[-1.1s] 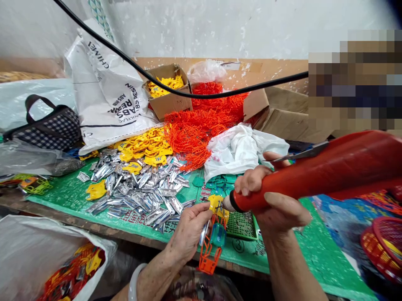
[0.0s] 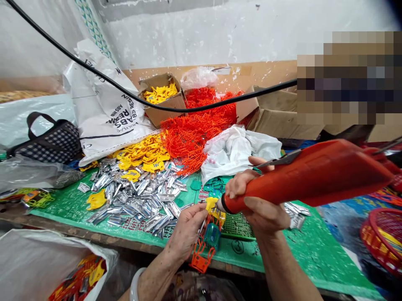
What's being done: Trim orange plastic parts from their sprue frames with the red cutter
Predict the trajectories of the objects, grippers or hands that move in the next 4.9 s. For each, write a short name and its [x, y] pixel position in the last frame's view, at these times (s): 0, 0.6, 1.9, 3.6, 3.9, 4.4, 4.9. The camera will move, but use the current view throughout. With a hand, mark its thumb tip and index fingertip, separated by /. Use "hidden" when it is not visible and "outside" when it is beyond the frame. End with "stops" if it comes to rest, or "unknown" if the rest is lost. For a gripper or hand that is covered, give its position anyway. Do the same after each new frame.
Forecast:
red electric screwdriver: [305, 176] [283, 166] [258, 178] hidden [35, 197] [237, 163] [242, 148]
assembled toy car body with yellow hood: [209, 233] [199, 231] [173, 251] outside [44, 297] hidden hidden
left hand: [215, 209]/[217, 210] [196, 212]/[196, 211] [180, 219]/[177, 229] outside [33, 295]/[50, 280] [163, 198]/[169, 195] [183, 160]/[181, 155]
right hand: [242, 198]/[255, 160] [236, 187]/[249, 155] [225, 188]/[234, 167] unknown

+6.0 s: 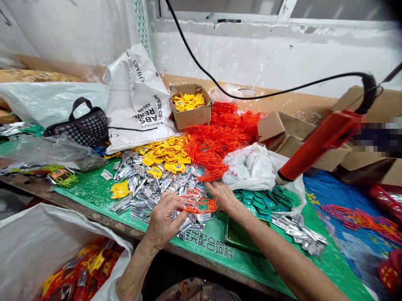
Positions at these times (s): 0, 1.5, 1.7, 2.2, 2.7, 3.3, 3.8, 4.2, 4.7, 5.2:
orange plastic car frame: [199, 203] [212, 216] [207, 212] [211, 219] [208, 219] [213, 218] [212, 219] [212, 220] [211, 222] [214, 223]
teal plastic car window piece: hidden [219, 200] [218, 200] [223, 217] [225, 218] [226, 219] [222, 221] [221, 223] [220, 226] [222, 228]
left hand: [187, 208]/[185, 215] [210, 215]/[215, 212] [220, 220]/[216, 207] [218, 216]/[222, 212] [221, 218]/[222, 211] [214, 216]/[216, 214] [216, 215]/[222, 216] [217, 216]/[223, 215] [224, 224]/[225, 220] [228, 231]/[228, 221]
right hand: [207, 194]/[206, 188] [220, 203]/[214, 192] [220, 203]/[214, 194] [231, 228]/[213, 215] [219, 230]/[211, 204] [226, 227]/[224, 205] [223, 229]/[218, 208] [223, 231]/[217, 212] [221, 233]/[217, 218] [224, 233]/[223, 218]

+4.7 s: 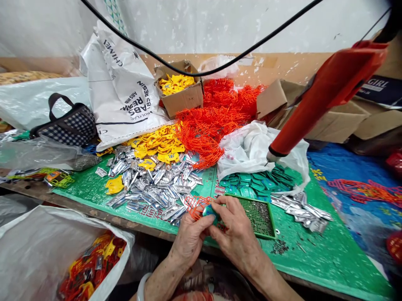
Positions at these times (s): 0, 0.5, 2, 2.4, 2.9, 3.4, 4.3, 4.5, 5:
red electric screwdriver: [320, 100] [320, 100] [320, 100] [307, 129] [285, 155] [281, 168] [283, 169] stops
orange plastic car frame: [201, 210] [204, 211] [217, 236] [221, 247] [219, 245] [222, 242] stops
teal plastic car window piece: [210, 213] [212, 215] [219, 235] [223, 247] [222, 243] [223, 241] stops
left hand: [213, 212]/[216, 206] [217, 218]/[218, 208] [223, 236]/[223, 229] [229, 249]/[230, 249] [227, 245]/[228, 245] [229, 244]/[231, 241] stops
right hand: [213, 220]/[207, 205] [215, 219]/[213, 205] [242, 239]/[237, 228] [289, 144]/[306, 120] [250, 166]/[259, 154] [249, 175]/[253, 171] [248, 176]/[253, 175] [249, 176]/[255, 176] [249, 175]/[256, 173]

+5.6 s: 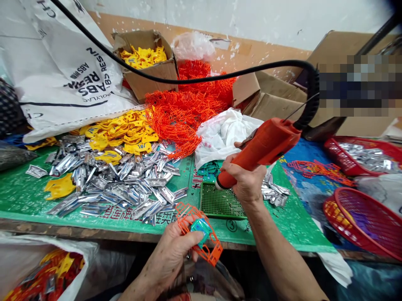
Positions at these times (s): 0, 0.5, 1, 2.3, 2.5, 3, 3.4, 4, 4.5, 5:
red electric screwdriver: [259, 152] [283, 150] [309, 140] [302, 151] [304, 153] [321, 154] [331, 155] [331, 154] [332, 155] [345, 156]
orange plastic car frame: [199, 232] [202, 230] [205, 217] [201, 212] [203, 213] [203, 214] [207, 217] stops
teal plastic car window piece: [200, 230] [203, 230] [203, 212] [203, 209] [204, 210] [206, 213] [208, 213] stops
left hand: [206, 232]/[206, 230] [208, 232]/[211, 223] [207, 211]/[206, 203] [209, 210]/[208, 213] [207, 210]/[209, 211] [207, 213]/[211, 210] [210, 211]/[210, 209] [209, 212]/[210, 210] [209, 214]/[210, 212] [212, 211]/[216, 205]
right hand: [225, 163]/[230, 161] [237, 163]/[247, 158] [244, 161]/[254, 155] [242, 178]/[256, 141] [244, 179]/[257, 142] [254, 180]/[269, 156] [265, 181]/[276, 156] [260, 180]/[269, 144] [249, 185]/[263, 153] [251, 187]/[262, 155]

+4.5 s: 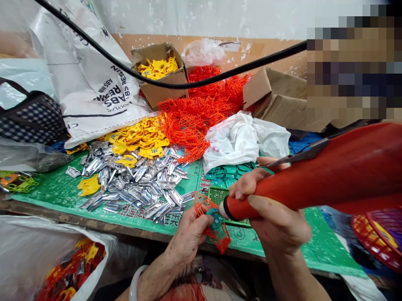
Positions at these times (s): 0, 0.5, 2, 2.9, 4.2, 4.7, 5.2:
red electric screwdriver: [320, 177] [328, 179] [323, 176] [313, 181] [323, 171] [291, 154] [272, 159]
orange plastic car frame: [212, 222] [212, 221] [230, 260] [223, 245] [228, 236] [196, 226] [195, 215]
teal plastic car window piece: [214, 219] [215, 218] [233, 258] [227, 242] [233, 236] [201, 223] [199, 215]
left hand: [215, 219]/[216, 217] [218, 216]/[221, 211] [237, 242]/[238, 255] [228, 225]/[228, 240] [233, 230]/[232, 234] [201, 214]/[183, 187] [198, 210]/[197, 198]
right hand: [248, 196]/[264, 164] [250, 198]/[263, 165] outside/[347, 150] outside/[309, 164] [327, 214]/[291, 158] [248, 171]/[255, 162] [235, 171]/[241, 169]

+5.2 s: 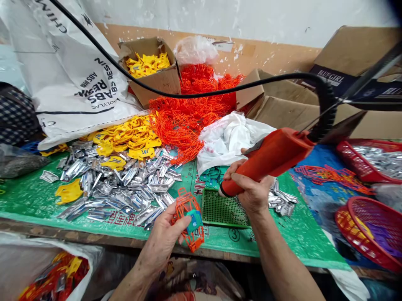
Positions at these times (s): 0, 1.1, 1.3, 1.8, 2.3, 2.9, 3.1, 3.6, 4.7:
red electric screwdriver: [267, 161] [265, 163] [265, 163] [261, 164] [275, 162] [268, 161] [267, 161] [271, 161] [318, 193]
orange plastic car frame: [190, 220] [197, 222] [199, 222] [202, 225] [203, 226] [204, 228] [203, 229] [204, 229] [200, 224]
teal plastic car window piece: [193, 220] [201, 222] [202, 222] [204, 224] [206, 225] [206, 226] [205, 227] [205, 227] [202, 222]
left hand: [193, 214]/[191, 201] [202, 220]/[203, 215] [203, 220]/[206, 213] [206, 224]/[208, 212] [207, 219]/[209, 212] [208, 221]/[206, 217] [208, 220]/[205, 217] [208, 221]/[205, 221] [203, 221]/[203, 208]
right hand: [231, 174]/[237, 171] [228, 177]/[234, 176] [227, 178]/[235, 175] [224, 179]/[232, 176] [234, 174]/[241, 171] [229, 173]/[236, 173] [227, 173]/[235, 172] [231, 172]/[237, 172] [276, 217]/[282, 170]

